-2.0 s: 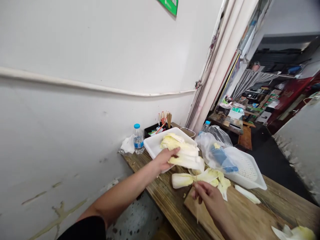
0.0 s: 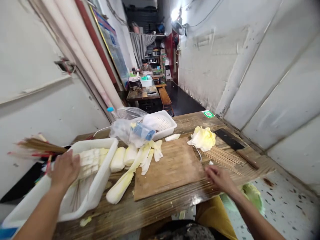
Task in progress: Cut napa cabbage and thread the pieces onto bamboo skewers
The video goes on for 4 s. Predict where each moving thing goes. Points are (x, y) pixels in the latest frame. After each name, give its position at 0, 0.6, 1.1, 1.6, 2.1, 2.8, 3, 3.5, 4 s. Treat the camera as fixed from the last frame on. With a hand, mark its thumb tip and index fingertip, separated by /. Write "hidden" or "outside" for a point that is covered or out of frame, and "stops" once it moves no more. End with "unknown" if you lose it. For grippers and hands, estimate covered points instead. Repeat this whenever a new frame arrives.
bamboo skewer: hidden hidden hidden hidden (202, 170) (197, 178) (196, 180) (190, 189) (182, 195)
narrow cabbage leaf: (140, 157) hidden hidden hidden (157, 182) (157, 193) (156, 197) (158, 206) (158, 213)

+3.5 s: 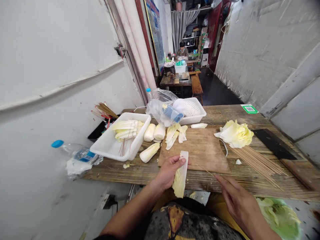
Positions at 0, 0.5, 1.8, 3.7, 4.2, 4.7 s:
bamboo skewer: (213, 175) (204, 175) (205, 174) hidden hidden hidden
narrow cabbage leaf: (181, 174) (180, 178) (182, 180) (191, 232) (190, 236) outside
left hand: (187, 159)/(188, 160) (189, 160)/(190, 163) (192, 163)/(194, 169) (191, 224)/outside (192, 229)/outside (198, 234)/outside
right hand: (224, 188)/(212, 175) (224, 191)/(213, 173) (228, 198)/(213, 178) unknown

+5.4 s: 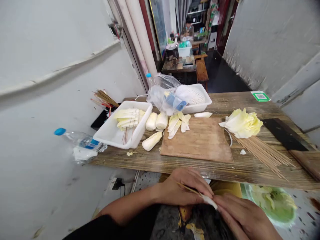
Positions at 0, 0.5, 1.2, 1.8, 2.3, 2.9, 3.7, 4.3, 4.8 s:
bamboo skewer: (194, 191) (212, 155) (214, 154) (215, 155) (213, 155) (216, 156) (231, 160) (230, 160) (228, 159)
narrow cabbage leaf: (209, 201) (209, 169) (211, 166) (212, 167) (211, 167) (213, 168) (226, 170) (225, 171) (223, 170)
long pale yellow cabbage leaf: (174, 127) (174, 127) (174, 127) (174, 127) (173, 139) (167, 136) (171, 122) (171, 123) hidden
small curved cabbage leaf: (186, 121) (186, 121) (186, 121) (186, 121) (186, 121) (186, 121) (186, 121) (187, 117) (195, 113)
left hand: (212, 203)/(215, 203) (176, 131)/(175, 129) (172, 127)/(173, 124) (165, 122)/(168, 120) (172, 131)/(172, 123) (172, 130)/(172, 121) (176, 135)/(179, 134) (188, 127)/(189, 127) (189, 112)/(191, 110)
right hand: (221, 204)/(209, 199) (230, 179)/(224, 174) (229, 172)/(223, 169) (229, 173)/(224, 170) (227, 173)/(222, 170) (230, 174)/(224, 172) (242, 181)/(237, 178) (243, 182)/(236, 178) (240, 179)/(233, 175)

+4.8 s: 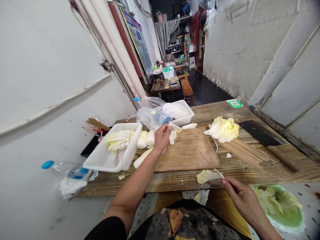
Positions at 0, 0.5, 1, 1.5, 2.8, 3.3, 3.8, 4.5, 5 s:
bamboo skewer: (211, 165) (208, 164) (209, 164) (212, 167) (214, 166) (212, 166) (216, 165) (247, 172) (258, 178)
narrow cabbage leaf: (209, 176) (206, 175) (207, 176) (210, 177) (211, 176) (210, 178) (213, 177) (238, 179) (249, 185)
long pale yellow cabbage leaf: hidden hidden hidden (152, 137) (193, 157) (180, 161) (164, 133) (159, 142) (159, 142)
small curved cabbage leaf: (175, 127) (168, 143) (165, 148) (165, 143) stops
left hand: (171, 127)/(172, 125) (162, 133)/(163, 130) (159, 132)/(160, 135) (158, 142)/(153, 137) (186, 138)/(189, 137) (185, 146)/(184, 144) (158, 137)/(154, 138) (213, 132)/(208, 129) (216, 129)/(218, 124)
right hand: (223, 181)/(219, 180) (220, 181)/(217, 180) (221, 182)/(218, 181) (224, 186)/(220, 182) (226, 184)/(222, 182) (226, 184)/(221, 182) (227, 183)/(223, 182) (258, 190)/(251, 188) (272, 199)/(263, 195)

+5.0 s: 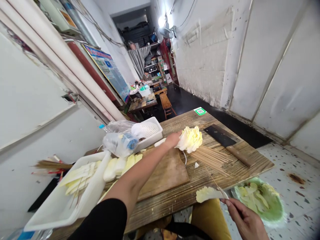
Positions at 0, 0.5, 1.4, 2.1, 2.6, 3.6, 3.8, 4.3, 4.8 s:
bamboo skewer: (216, 184) (200, 187) (161, 193) (161, 194) (160, 196) (159, 198) (159, 198) (160, 200) (159, 203)
narrow cabbage leaf: (210, 194) (196, 200) (162, 215) (161, 216) (160, 219) (159, 222) (159, 222) (159, 224) (159, 231)
broad cabbage leaf: hidden hidden (131, 198) (131, 198) (131, 200) (129, 201) (130, 201) (131, 202) (129, 205)

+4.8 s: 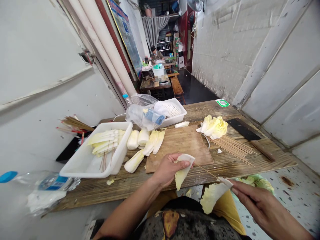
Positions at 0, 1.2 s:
left hand: (191, 163)/(192, 162) (197, 168)/(198, 167)
right hand: (234, 191)/(221, 181) (227, 190)/(214, 179)

